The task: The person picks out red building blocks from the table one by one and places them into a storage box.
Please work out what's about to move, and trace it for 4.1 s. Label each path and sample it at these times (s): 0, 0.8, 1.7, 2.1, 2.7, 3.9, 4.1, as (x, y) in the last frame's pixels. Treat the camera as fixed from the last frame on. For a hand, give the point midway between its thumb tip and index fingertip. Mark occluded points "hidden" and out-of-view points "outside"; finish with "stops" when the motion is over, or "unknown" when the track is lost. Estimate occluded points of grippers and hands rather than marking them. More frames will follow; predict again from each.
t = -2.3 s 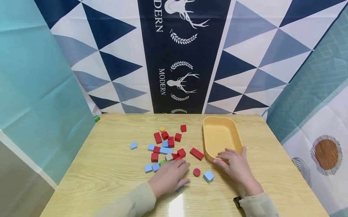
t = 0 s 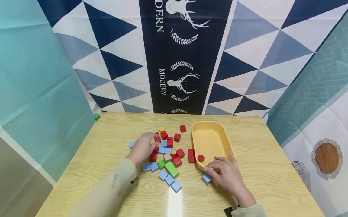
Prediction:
red cube block: (153, 157) (159, 153) (208, 158) stops
red rectangular block: (157, 137) (157, 137) (157, 137) (157, 137) (157, 137) (200, 150) (199, 151)
left hand: (165, 141) (170, 153) (206, 148) (170, 136) (163, 138) (205, 147) (205, 147)

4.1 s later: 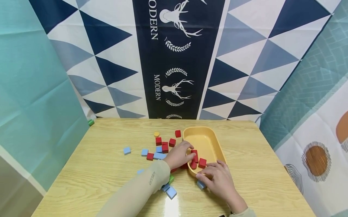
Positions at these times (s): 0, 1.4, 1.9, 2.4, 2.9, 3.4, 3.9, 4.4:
red cube block: hidden hidden hidden hidden (177, 157) (178, 146) (196, 165) (195, 166)
left hand: (200, 152) (199, 146) (205, 152) (199, 146) (184, 158) (187, 146) (203, 161) (202, 161)

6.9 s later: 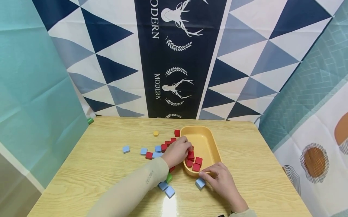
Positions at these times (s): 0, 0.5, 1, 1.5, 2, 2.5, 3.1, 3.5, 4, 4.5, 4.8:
red cube block: (191, 148) (187, 137) stops
red cube block: (149, 156) (149, 156) (149, 156) (149, 157) (149, 153) (188, 154) (189, 161) stops
red cube block: (170, 167) (170, 167) (170, 167) (170, 167) (170, 167) (170, 167) (170, 167) (170, 167) (172, 167) (175, 152) (191, 159)
left hand: (196, 152) (198, 155) (182, 144) (160, 159) (158, 153) (195, 154) (196, 155) (180, 156) (183, 170) (185, 155) (200, 161)

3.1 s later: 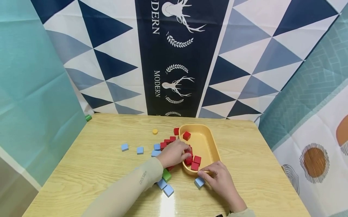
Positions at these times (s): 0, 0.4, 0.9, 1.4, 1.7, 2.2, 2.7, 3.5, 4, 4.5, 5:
red cube block: (169, 165) (169, 165) (171, 166) (174, 151) (191, 158) (197, 165) stops
red triangular block: (167, 160) (167, 160) (167, 160) (167, 160) (167, 160) (167, 160) (168, 161) (187, 156) (194, 156) (195, 158) (195, 158)
left hand: (196, 154) (179, 155) (182, 169) (185, 153) (199, 160) (174, 145) (175, 160) (195, 158) (199, 156) (182, 141) (174, 145)

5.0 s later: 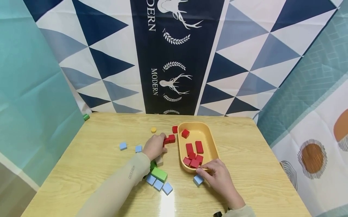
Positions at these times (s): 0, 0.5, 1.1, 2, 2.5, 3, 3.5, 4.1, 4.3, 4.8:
red cube block: (164, 143) (183, 140) (185, 151) stops
small red square block: (166, 140) hidden hidden (175, 135) (184, 143) stops
red cube block: (172, 139) (172, 139) (172, 139) (172, 139) (172, 139) (172, 139) (175, 140) (171, 135) (182, 137) (191, 143)
left hand: (172, 143) (192, 141) (183, 137) (183, 135) (189, 138) (175, 136) (180, 141) (178, 137) (189, 138) (195, 136)

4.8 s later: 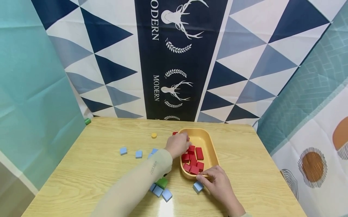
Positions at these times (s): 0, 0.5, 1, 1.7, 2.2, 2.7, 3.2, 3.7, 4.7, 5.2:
red wedge block: (175, 133) (175, 133) (177, 136) (185, 135) (191, 135) (195, 142) stops
left hand: (195, 142) (175, 131) (183, 133) (183, 135) (198, 136) (157, 125) (106, 144) (103, 145) (101, 130) (102, 127)

